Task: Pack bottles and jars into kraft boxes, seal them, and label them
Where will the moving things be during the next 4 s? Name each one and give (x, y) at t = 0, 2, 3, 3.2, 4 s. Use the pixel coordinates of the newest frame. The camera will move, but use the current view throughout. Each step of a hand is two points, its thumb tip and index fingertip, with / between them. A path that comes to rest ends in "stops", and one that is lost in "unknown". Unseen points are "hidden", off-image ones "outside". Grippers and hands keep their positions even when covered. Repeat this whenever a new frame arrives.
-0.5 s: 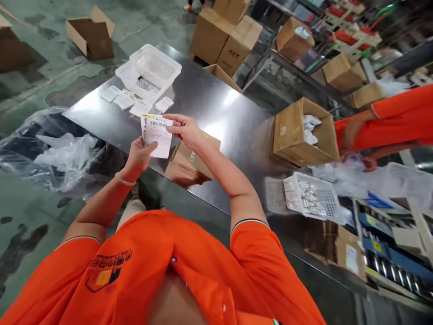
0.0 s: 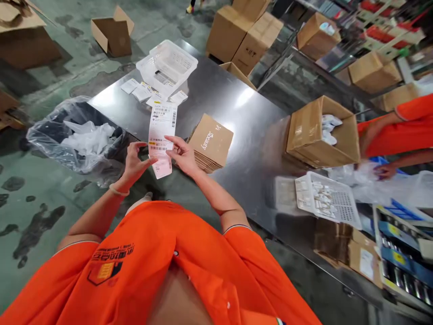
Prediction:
strip of shipping labels: (161, 140) (177, 173) (192, 162) (186, 159) (184, 176)
flat kraft box: (212, 139) (212, 139) (239, 144) (260, 164) (245, 179)
left hand: (160, 158)/(149, 145) (178, 175)/(174, 175) (194, 161)/(193, 144) (190, 156)/(180, 135) (190, 177)/(190, 168)
right hand: (163, 149)/(161, 137) (201, 155)/(199, 150) (246, 165)/(246, 163) (256, 175)/(261, 175) (187, 173)/(189, 169)

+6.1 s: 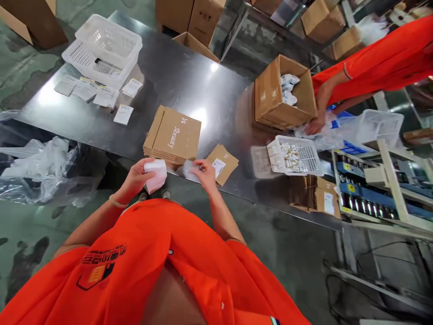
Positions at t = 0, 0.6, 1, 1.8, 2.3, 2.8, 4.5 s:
strip of shipping labels: (156, 174) (156, 183) (165, 172) (153, 163) (151, 166) (148, 181) (156, 173)
flat kraft box: (177, 134) (177, 134) (177, 134) (177, 134) (225, 153) (218, 164) (218, 164)
flat kraft box: hidden hidden hidden hidden (170, 135) (170, 135) (179, 135)
left hand: (156, 174)/(154, 162) (164, 185)/(161, 173) (169, 181)/(168, 173) (155, 158)/(154, 151) (158, 168)/(158, 164) (134, 161)/(131, 160) (160, 161)/(160, 152)

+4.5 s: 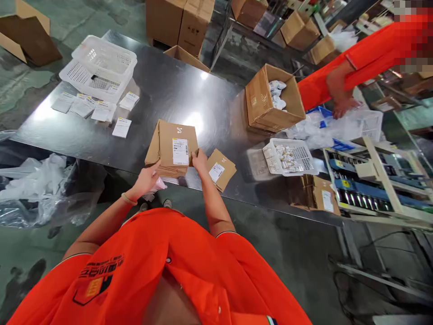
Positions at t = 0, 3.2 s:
left hand: (161, 172)/(160, 162) (162, 187)/(159, 181)
right hand: (193, 150)/(194, 150) (235, 166)/(238, 165)

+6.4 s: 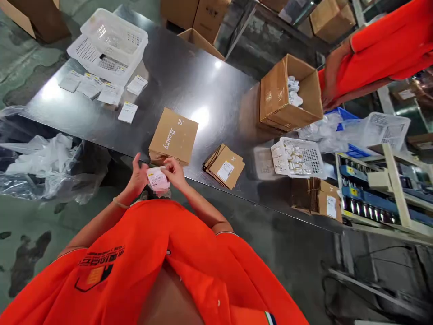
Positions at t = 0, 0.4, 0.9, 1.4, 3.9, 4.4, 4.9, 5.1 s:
strip of shipping labels: (158, 179) (160, 172) (168, 160) (148, 175) (155, 169) (162, 176) (152, 172) (152, 176)
flat kraft box: hidden hidden hidden hidden (175, 136) (200, 151) (228, 168) (228, 168)
left hand: (149, 163)/(148, 159) (166, 170)/(163, 162) (168, 179)/(167, 173) (149, 170)/(150, 173) (154, 162)/(153, 156) (168, 177)/(165, 171) unknown

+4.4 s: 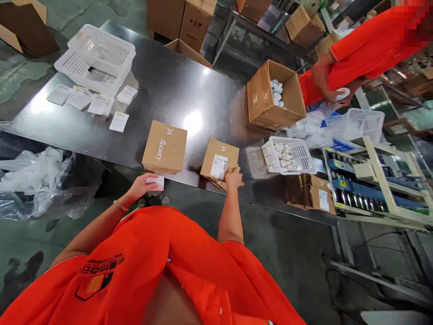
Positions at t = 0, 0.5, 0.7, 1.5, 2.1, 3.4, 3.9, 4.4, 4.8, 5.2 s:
strip of shipping labels: (156, 183) (146, 180) (146, 184) (153, 192) (158, 181) (150, 179) (159, 187) (157, 189) (164, 182) (167, 170)
flat kraft box: (192, 155) (221, 170) (221, 170) (221, 170) (221, 170) (221, 170) hidden hidden hidden hidden
flat kraft box: (165, 145) (165, 145) (165, 145) (166, 146) (165, 147) (170, 147) (220, 165) (221, 169) stops

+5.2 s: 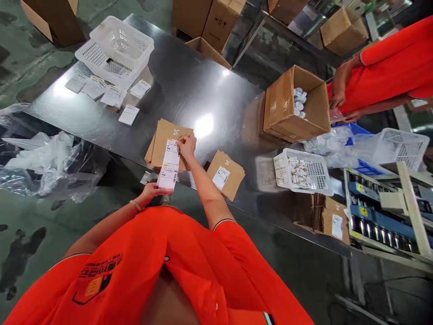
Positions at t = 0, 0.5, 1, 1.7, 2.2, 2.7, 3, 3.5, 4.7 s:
strip of shipping labels: (168, 168) (154, 176) (160, 180) (155, 179) (162, 168) (144, 184) (151, 174) (158, 178) (157, 173)
flat kraft box: (172, 145) (173, 146) (222, 172) (222, 172) (222, 172) (222, 172) (222, 172) hidden hidden
flat kraft box: hidden hidden (169, 144) (169, 144) (169, 144) (169, 144) (170, 146) (212, 154) (225, 170)
left hand: (168, 192)/(165, 188) (156, 173)/(154, 163) (160, 184)/(161, 171) (160, 180)/(158, 171) (162, 184)/(161, 179) (146, 182)/(145, 184) (153, 165)/(152, 154) (162, 173)/(162, 165) (161, 177)/(158, 168)
right hand: (178, 141)/(179, 138) (186, 147)/(189, 142) (193, 176)/(196, 173) (155, 175)/(157, 175) (177, 143)/(177, 144) (164, 146)/(171, 136) (184, 148)/(190, 145) (216, 164)/(213, 164) (159, 171)/(160, 173)

